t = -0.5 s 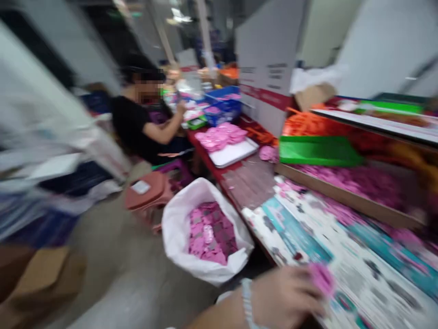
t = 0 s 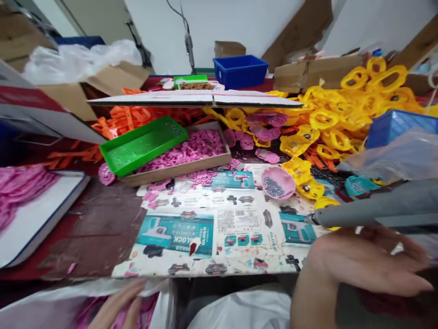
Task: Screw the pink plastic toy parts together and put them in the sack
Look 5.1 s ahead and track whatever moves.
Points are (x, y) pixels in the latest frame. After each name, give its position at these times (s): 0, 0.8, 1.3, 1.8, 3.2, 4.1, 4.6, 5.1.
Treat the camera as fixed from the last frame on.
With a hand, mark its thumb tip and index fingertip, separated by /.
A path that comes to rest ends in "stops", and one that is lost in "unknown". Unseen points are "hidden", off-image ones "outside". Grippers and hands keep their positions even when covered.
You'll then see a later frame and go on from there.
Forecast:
pink toy shell with gray panel: hidden hidden (249, 177) (197, 229) (191, 226) (185, 234) (162, 246) (170, 234)
right hand: (416, 263)/(354, 226) (299, 228)/(301, 213) (266, 223)/(271, 203) (207, 223)/(205, 219) (196, 217)/(194, 218) (199, 184)/(196, 186) (155, 201)/(155, 202) (179, 219)/(181, 219)

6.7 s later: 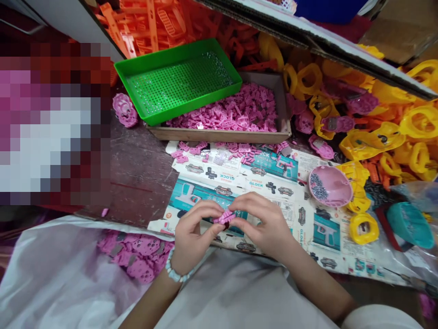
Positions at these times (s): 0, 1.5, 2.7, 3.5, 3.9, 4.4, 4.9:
gray electric screwdriver: (425, 265) (425, 265) outside outside outside (415, 267) (407, 241)
pink toy shell with gray panel: (225, 219) (244, 248) (272, 226) (272, 226) (272, 226) (276, 228) (275, 228)
small pink plastic clip: (227, 216) (253, 261) hidden hidden hidden hidden hidden
left hand: (225, 222)/(224, 218) (245, 268)/(250, 269) (330, 190)/(324, 192) (289, 259)/(293, 260) (285, 258)/(289, 260) (275, 241)/(275, 235) (269, 235)/(267, 235)
right hand: (231, 217)/(228, 214) (260, 268)/(254, 269) outside outside outside (367, 251)/(375, 250) (340, 227)/(345, 235)

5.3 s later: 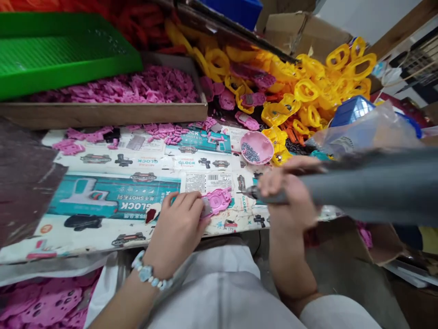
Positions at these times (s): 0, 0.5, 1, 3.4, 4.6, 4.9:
gray electric screwdriver: (349, 189) (393, 222) (347, 236) outside stops
pink toy shell with gray panel: (246, 120) (246, 120) (246, 120) hidden (141, 230) (134, 231)
left hand: (208, 212)/(205, 210) (259, 149)/(259, 151) (241, 221)/(238, 228) (190, 239)/(193, 240) (83, 223)/(106, 207) (59, 225)/(95, 219)
right hand: (287, 174)/(291, 170) (334, 204)/(339, 196) (336, 236)/(332, 223) (239, 114)/(245, 113) unknown

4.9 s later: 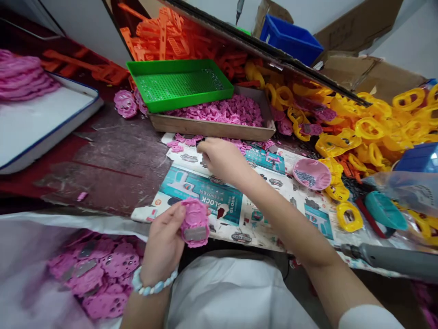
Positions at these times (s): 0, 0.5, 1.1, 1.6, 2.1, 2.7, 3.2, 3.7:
pink toy shell with gray panel: (194, 222) (214, 217) (217, 216) (197, 224) (211, 231) (248, 227) (251, 229) (253, 230)
small pink plastic clip: hidden hidden hidden hidden hidden (261, 205) (250, 211) (252, 218)
left hand: (192, 204)/(196, 205) (214, 209)/(219, 202) (219, 213)/(225, 208) (197, 216)/(204, 214) (203, 215)/(205, 215) (241, 209)/(238, 210) (245, 213)/(244, 206) (250, 219)/(252, 215)
right hand: (202, 161)/(195, 163) (222, 202)/(218, 205) (224, 209)/(221, 211) (189, 161)/(186, 161) (223, 168)/(217, 168) (262, 207)/(259, 203) (261, 216)/(257, 213) (258, 229)/(256, 223)

